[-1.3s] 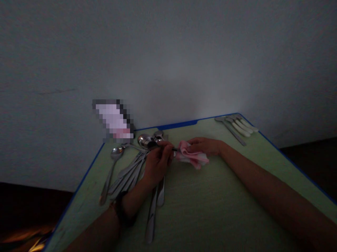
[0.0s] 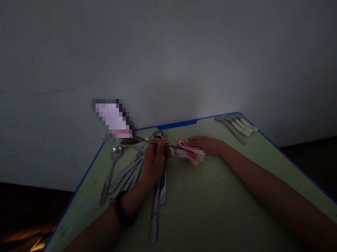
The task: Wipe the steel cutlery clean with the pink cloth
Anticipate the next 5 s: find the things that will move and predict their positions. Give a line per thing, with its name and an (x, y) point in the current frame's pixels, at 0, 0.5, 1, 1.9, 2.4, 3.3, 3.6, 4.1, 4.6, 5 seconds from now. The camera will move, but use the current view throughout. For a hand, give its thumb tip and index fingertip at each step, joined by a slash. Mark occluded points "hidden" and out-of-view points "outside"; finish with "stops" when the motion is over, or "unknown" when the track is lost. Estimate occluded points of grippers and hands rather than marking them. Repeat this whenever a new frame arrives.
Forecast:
pink and white cloth: (190, 151) (188, 132) (190, 136) (187, 134) (191, 128) (192, 126) (189, 125) (178, 130) (184, 126) (182, 129)
long steel spoon: (157, 143) (172, 149) (181, 158) (179, 156) (179, 150) (181, 142) (182, 138) (179, 137) (181, 135) (182, 134)
left hand: (164, 142)/(167, 145) (176, 148)/(178, 157) (185, 159)/(188, 165) (185, 155)/(187, 154) (183, 154)/(187, 153) (183, 144)/(184, 155) (179, 143)/(182, 155) (182, 147)/(183, 154) unknown
right hand: (185, 145)/(184, 151) (191, 124)/(182, 128) (189, 123)/(179, 134) (186, 132)/(183, 132) (196, 120)/(190, 122) (194, 122)/(192, 119) (193, 120)/(189, 120) (184, 124)/(178, 127) (190, 120)/(183, 120) (185, 123)/(179, 127)

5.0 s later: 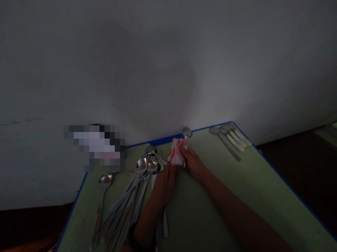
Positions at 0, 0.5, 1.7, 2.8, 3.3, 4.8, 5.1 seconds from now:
pink and white cloth: (178, 152) (181, 148) (188, 146) (187, 145) (193, 142) (190, 144) (190, 144)
long steel spoon: (178, 155) (178, 161) (182, 162) stops
left hand: (175, 167)/(179, 169) (179, 166)/(179, 164) (182, 170)/(180, 170) (183, 170)/(181, 175) (182, 169)/(182, 180) (184, 171)/(181, 182) (184, 171)/(181, 182)
right hand: (181, 146)/(175, 147) (185, 142)/(179, 144) (189, 140)/(185, 141) (190, 139)/(186, 140) (195, 137)/(191, 133) (189, 139)/(186, 139) (190, 138)/(185, 139)

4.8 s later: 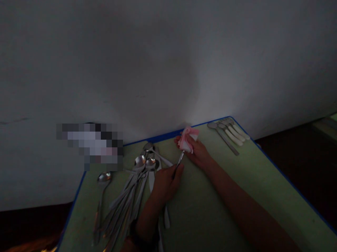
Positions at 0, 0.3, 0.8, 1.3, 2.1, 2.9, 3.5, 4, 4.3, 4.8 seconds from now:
pink and white cloth: (187, 140) (187, 140) (188, 140) (185, 141) (186, 143) (187, 165) (188, 159) (188, 159) (189, 164) (171, 159)
long steel spoon: (180, 159) (180, 159) (180, 159) (177, 160) (168, 159) (225, 150) (230, 137) (229, 138) (225, 140) (225, 140)
left hand: (182, 167)/(179, 179) (182, 167)/(180, 178) (181, 167)/(180, 178) (179, 166)/(180, 172) (169, 160)/(173, 172) (201, 181)/(201, 187) (192, 178)/(194, 169) (193, 179)/(195, 169) (181, 173)/(183, 167) (140, 185)/(137, 179)
right hand: (187, 135)/(183, 135) (187, 134)/(182, 135) (189, 133)/(183, 134) (187, 134)/(179, 136) (188, 137)/(182, 139) (223, 144)/(214, 150) (227, 138)/(222, 132) (226, 139)/(223, 134) (203, 160)/(200, 147) (177, 167)/(177, 154)

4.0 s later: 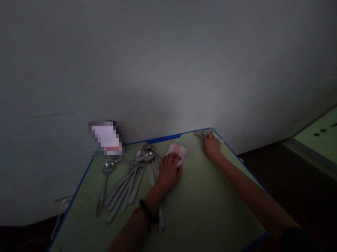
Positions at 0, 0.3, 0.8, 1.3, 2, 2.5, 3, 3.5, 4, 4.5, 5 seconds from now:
pink and white cloth: (177, 153) (178, 155) (165, 155) (165, 155) (174, 149) (177, 143) (171, 144) (179, 145) (176, 145) stops
long steel spoon: hidden hidden (131, 179) (135, 181) (156, 167) (163, 169) (162, 168) (165, 168) (160, 166) (165, 169) (166, 169)
left hand: (180, 167)/(182, 160) (172, 158)/(174, 156) (138, 173)/(136, 170) (140, 176)/(137, 177) (164, 156)/(163, 161) (169, 159)/(169, 162) (168, 162)/(169, 161) (168, 161)/(169, 161) (164, 157)/(164, 158) (169, 162)/(171, 166) (170, 162)/(171, 168)
right hand: (206, 141)/(204, 138) (188, 152)/(187, 145) (169, 159)/(170, 151) (170, 159)/(170, 150) (178, 149)/(180, 143) (184, 144)/(186, 138) (181, 147)/(180, 146) (186, 142)/(184, 142) (175, 156)/(174, 150) (181, 143)/(182, 142) (179, 146)/(177, 144)

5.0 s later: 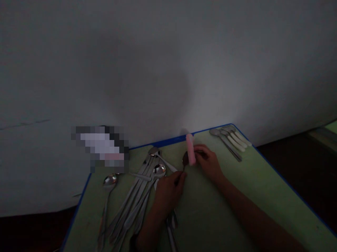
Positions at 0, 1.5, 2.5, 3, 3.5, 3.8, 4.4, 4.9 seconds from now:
pink and white cloth: (191, 149) hidden (197, 150) (199, 154) (198, 154) (202, 149) (199, 153) (205, 148)
long steel spoon: (180, 183) (187, 177) (184, 175) (187, 178) (187, 179) (189, 178) stops
left hand: (185, 175)/(186, 181) (187, 186)/(190, 180) (187, 181)/(189, 177) (189, 184)/(191, 181) (190, 185)/(191, 179) (190, 186)/(193, 180) (191, 185)/(191, 185) (189, 188)/(188, 198)

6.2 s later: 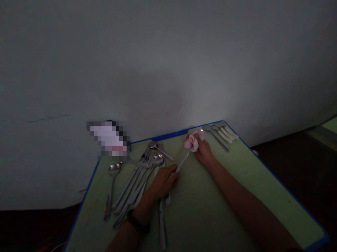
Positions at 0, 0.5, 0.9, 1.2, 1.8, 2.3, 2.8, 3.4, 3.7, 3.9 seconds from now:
right hand: (196, 134)/(193, 134) (196, 134)/(193, 135) (196, 134)/(193, 135) (196, 134)/(193, 135) (196, 134)/(193, 135) (195, 134)/(192, 135) (194, 135)/(191, 135) (193, 136)/(188, 137) (204, 131)/(197, 132) (210, 131)/(201, 134)

